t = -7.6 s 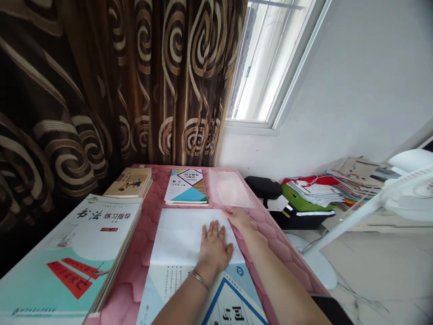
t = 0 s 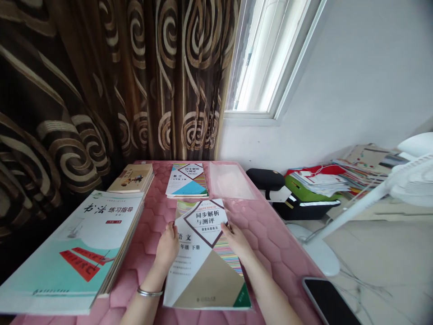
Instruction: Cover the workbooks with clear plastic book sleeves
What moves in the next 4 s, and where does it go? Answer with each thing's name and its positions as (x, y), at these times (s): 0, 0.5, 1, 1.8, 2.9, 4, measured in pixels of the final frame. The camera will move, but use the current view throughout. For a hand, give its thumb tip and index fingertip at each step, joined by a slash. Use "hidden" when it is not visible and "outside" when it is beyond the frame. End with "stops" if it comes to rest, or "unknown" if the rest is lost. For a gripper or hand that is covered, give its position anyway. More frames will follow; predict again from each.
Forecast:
left hand: (174, 227)/(175, 223) (175, 228)/(178, 223) (176, 223)/(178, 230) (170, 227)/(173, 228) (195, 215)/(191, 205) (172, 245)/(172, 234)

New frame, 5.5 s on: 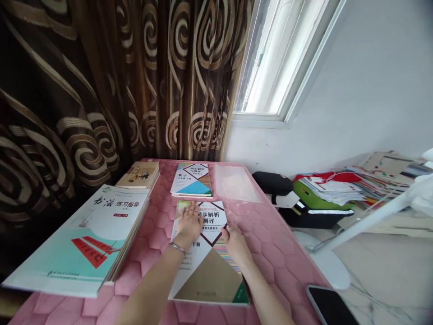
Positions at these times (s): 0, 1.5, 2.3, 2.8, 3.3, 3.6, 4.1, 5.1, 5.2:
clear plastic book sleeve: (210, 252) hidden (205, 246) (204, 249) (204, 246) (202, 226) (195, 188) (203, 201) (203, 201)
left hand: (202, 217)/(198, 206) (175, 228)/(170, 216) (166, 222)/(167, 217) (165, 223)/(168, 218) (164, 222)/(168, 219) (160, 218)/(166, 218) (168, 225)/(168, 218) stops

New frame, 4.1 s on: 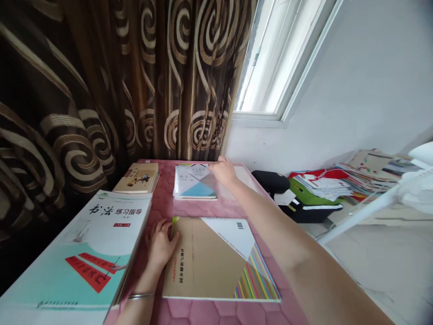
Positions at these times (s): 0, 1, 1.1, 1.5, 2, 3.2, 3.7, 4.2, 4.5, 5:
white and tan Chinese workbook: (216, 257) (215, 257) (213, 256) (216, 257) (217, 255) (224, 261) (220, 259) (226, 273) stops
clear plastic book sleeve: (202, 191) (215, 207) (215, 207) (215, 207) (215, 207) (215, 207) (215, 207) (215, 207) (212, 209) (210, 206)
left hand: (173, 232)/(172, 225) (173, 231)/(172, 224) (174, 230)/(172, 224) (176, 234)/(175, 226) (202, 298)/(208, 281) (201, 252)/(201, 252) (214, 299)/(219, 281) (226, 309)/(220, 313) (174, 212)/(173, 212) (185, 214)/(181, 204)
right hand: (214, 168)/(210, 171) (209, 231)/(204, 222) (210, 272)/(200, 244) (215, 307)/(198, 266) (225, 302)/(210, 276) (209, 250)/(200, 236) (210, 247)/(199, 233) (197, 249)/(195, 230) (201, 249)/(198, 229) (201, 253)/(195, 234)

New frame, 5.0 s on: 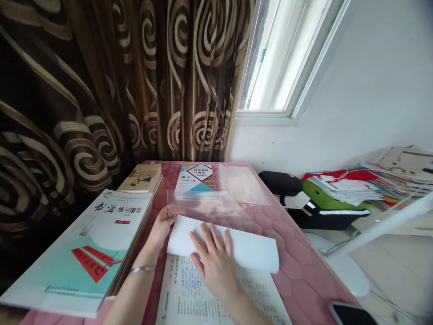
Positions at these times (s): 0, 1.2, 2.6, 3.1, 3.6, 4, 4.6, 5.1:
white and tan Chinese workbook: (222, 274) (218, 280) stops
left hand: (180, 214)/(179, 204) (180, 230)/(175, 212) (178, 227)/(172, 214) (178, 227)/(172, 216) (179, 225)/(174, 214) (179, 228)/(175, 220) (178, 223)/(175, 224) (178, 222)/(176, 224)
right hand: (195, 252)/(190, 233) (188, 259)/(184, 242) (246, 224)/(248, 222) (246, 223)/(248, 216) (251, 224)/(251, 220) (248, 225)/(249, 222) (249, 225)/(249, 224) (251, 228)/(255, 226)

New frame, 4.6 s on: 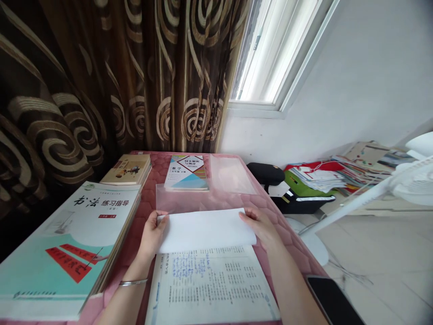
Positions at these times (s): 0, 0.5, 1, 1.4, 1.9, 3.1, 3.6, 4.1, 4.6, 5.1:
left hand: (169, 215)/(166, 216) (169, 214)/(166, 216) (169, 214)/(167, 214) (168, 216)/(162, 211) (170, 217)/(166, 205) (173, 216)/(173, 213) stops

